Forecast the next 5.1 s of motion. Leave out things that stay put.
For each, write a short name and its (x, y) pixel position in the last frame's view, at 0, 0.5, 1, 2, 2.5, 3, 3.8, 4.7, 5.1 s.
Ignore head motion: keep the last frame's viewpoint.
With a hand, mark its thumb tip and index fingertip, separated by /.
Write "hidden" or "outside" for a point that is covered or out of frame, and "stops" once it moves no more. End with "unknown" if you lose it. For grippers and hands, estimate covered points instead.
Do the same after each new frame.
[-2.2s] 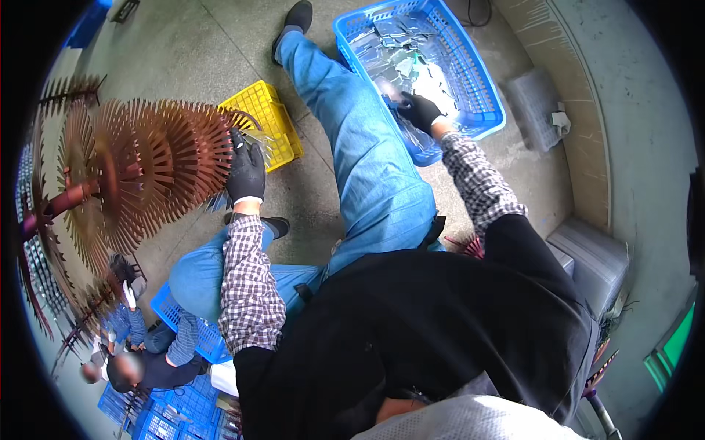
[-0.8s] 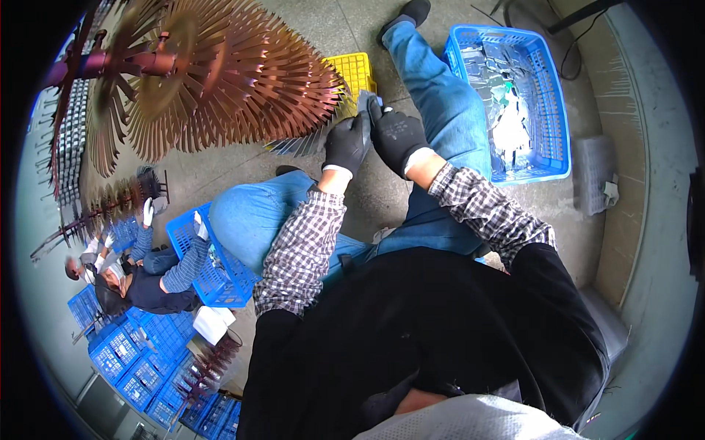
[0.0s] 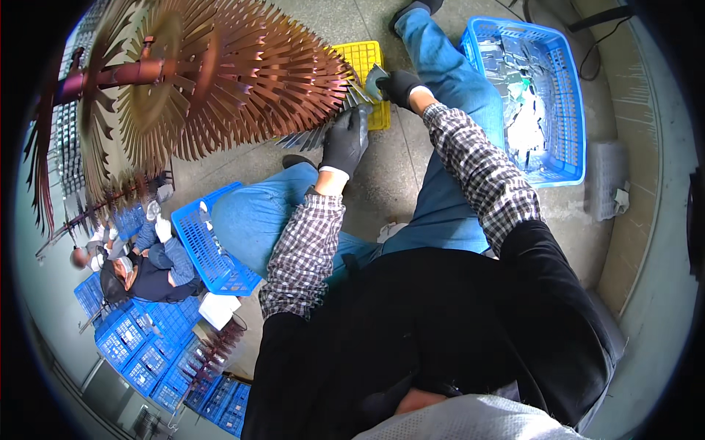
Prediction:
thin metal plate: (376, 81) (367, 81) (365, 81) (364, 81) (363, 80) (365, 75) (372, 81) (360, 108) hidden
left hand: (363, 112)/(370, 113) (362, 117)/(369, 117) (362, 116)/(369, 116) (369, 112)/(357, 96) (357, 94)/(346, 82) (358, 88)/(348, 72) (366, 89)/(357, 72) (351, 111)/(345, 101) (339, 112)/(336, 93)
right hand: (386, 92)/(392, 91) (375, 88)/(383, 90) (373, 88)/(380, 90) (371, 88)/(379, 88) (367, 85)/(375, 84) (370, 84)/(377, 82) (377, 87)/(383, 84) (367, 115)/(373, 115) (393, 95)/(389, 85)

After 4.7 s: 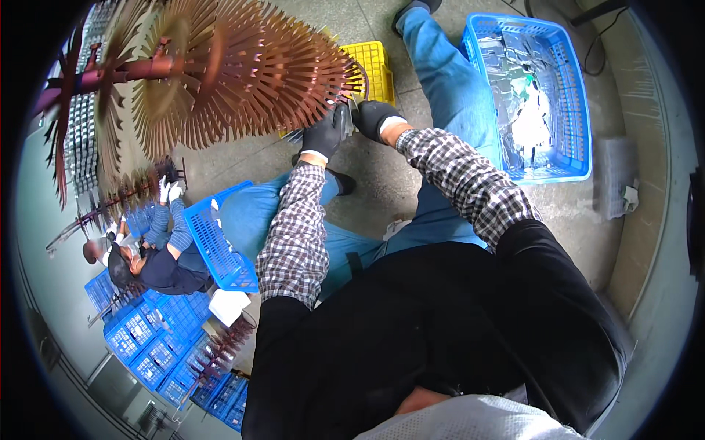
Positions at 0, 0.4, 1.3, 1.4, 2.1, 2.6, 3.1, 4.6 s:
thin metal plate: hidden hidden (513, 94) (512, 86) (359, 115) (372, 112) (383, 94) (372, 94)
left hand: (343, 112)/(337, 102) (331, 113)/(328, 94) (339, 112)/(333, 97) (339, 113)/(335, 98) (348, 124)/(353, 118) (367, 118)/(373, 125) (358, 118)/(356, 114) (352, 113)/(344, 102)
right hand: (359, 116)/(366, 116) (377, 93)/(375, 84) (538, 96)/(530, 97) (543, 94)/(535, 87) (387, 113)/(393, 103) (388, 123)/(389, 105) (387, 107)/(392, 112) (374, 104)/(384, 105)

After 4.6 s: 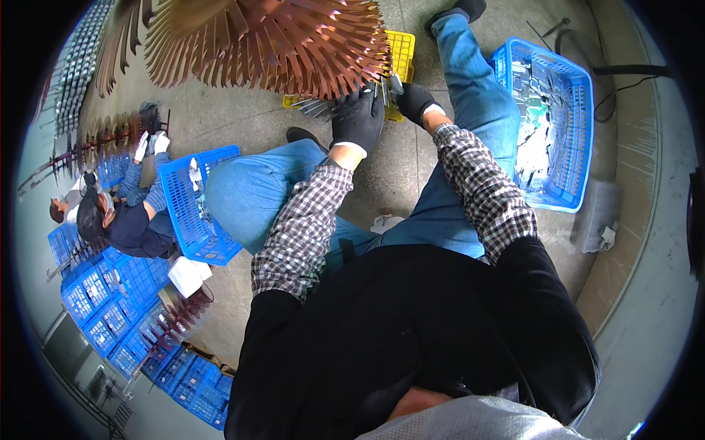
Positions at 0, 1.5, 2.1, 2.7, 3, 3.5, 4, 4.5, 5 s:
thin metal plate: hidden hidden hidden hidden hidden (530, 156) (544, 114) (414, 139) (404, 151)
left hand: (380, 98)/(373, 85) (382, 81)/(379, 74) (384, 86)/(381, 77) (371, 87)/(366, 66) (377, 88)/(372, 64) (369, 98)/(367, 74) (419, 127)/(430, 127) (363, 125)/(385, 119) (403, 125)/(416, 135)
right hand: (396, 94)/(403, 99) (393, 87)/(400, 90) (393, 89)/(398, 91) (528, 120)/(529, 112) (497, 149)/(499, 143) (548, 160)/(544, 166) (572, 151)/(556, 145) (470, 133)/(467, 107) (430, 169)/(419, 150)

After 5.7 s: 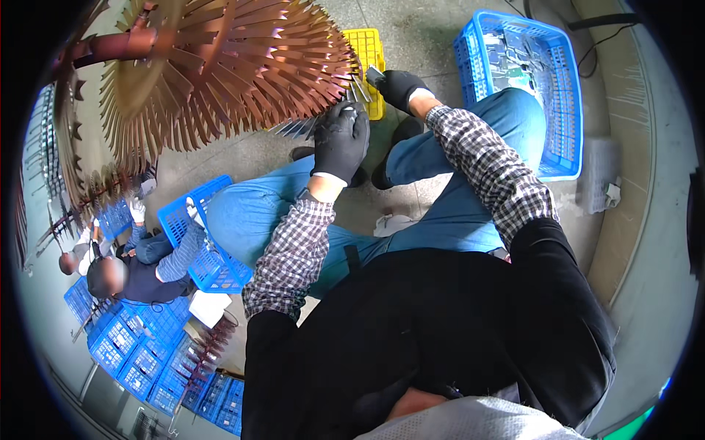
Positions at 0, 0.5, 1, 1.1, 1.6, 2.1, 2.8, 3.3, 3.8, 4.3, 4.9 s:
left hand: (370, 115)/(366, 109) (364, 114)/(354, 94) (363, 105)/(352, 82) (364, 104)/(352, 82) (363, 97)/(356, 95) (359, 88)/(353, 86) (360, 86)/(351, 69) (354, 81)/(349, 69) (351, 78)/(346, 66) (355, 79)/(352, 69) (354, 99)/(351, 95)
right hand: (377, 81)/(390, 87) (373, 82)/(385, 90) (373, 81)/(382, 91) (372, 81)/(381, 90) (376, 85)/(383, 86) (373, 83)/(381, 84) (373, 85)/(380, 83) (371, 85)/(380, 83) (375, 87)/(382, 82) (375, 87)/(382, 84) (367, 94)/(374, 90)

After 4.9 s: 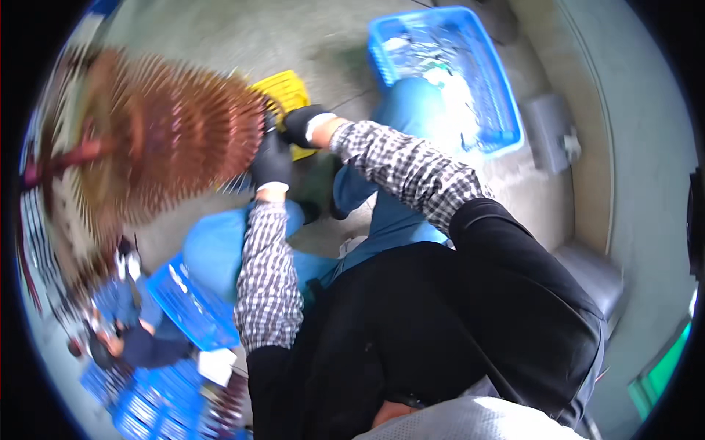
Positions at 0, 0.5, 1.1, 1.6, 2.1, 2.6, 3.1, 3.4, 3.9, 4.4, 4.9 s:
thin metal plate: hidden hidden (461, 116) (337, 113) (309, 131) (307, 118) (323, 116) (306, 111) (297, 114) stops
left hand: (283, 144)/(280, 141) (279, 137)/(262, 115) (277, 140)/(261, 120) (310, 141)/(309, 125) (300, 132)/(310, 133) (312, 130)/(312, 141) (311, 139)/(311, 133) (305, 149)/(297, 139) (292, 145)/(272, 128) (292, 144)/(271, 129) (286, 139)/(279, 134)
right hand: (291, 136)/(297, 131) (450, 106)/(452, 98) (479, 116)/(475, 116) (371, 87)/(370, 101) (324, 118)/(327, 110) (319, 136)/(316, 107) (329, 125)/(328, 119) (314, 117)/(321, 122) (298, 115)/(311, 123) (299, 122)/(308, 124) (303, 124)/(309, 124)

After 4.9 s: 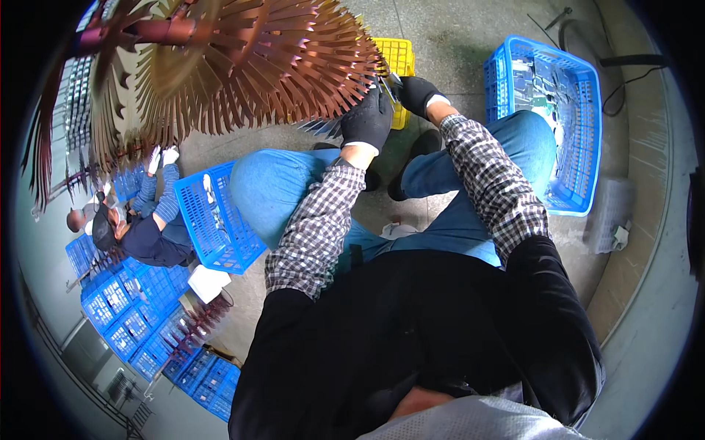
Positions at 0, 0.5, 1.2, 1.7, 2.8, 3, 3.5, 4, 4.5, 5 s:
thin metal plate: hidden hidden hidden hidden hidden (573, 160) (463, 89) (419, 77) (398, 70) (391, 70)
left hand: (386, 96)/(380, 89) (381, 89)/(377, 76) (381, 89)/(378, 71) (377, 97)/(374, 87) (381, 98)/(372, 73) (388, 105)/(380, 80) (422, 104)/(431, 96) (396, 112)/(400, 108) (392, 113)/(385, 94) (387, 110)/(377, 90)
right hand: (401, 90)/(405, 92) (398, 89)/(404, 89) (395, 89)/(398, 88) (395, 94)/(399, 89) (559, 176)/(559, 176) (589, 169)/(590, 162) (492, 84)/(488, 63) (428, 87)/(430, 95) (400, 70)/(407, 74) (397, 76)/(404, 80)

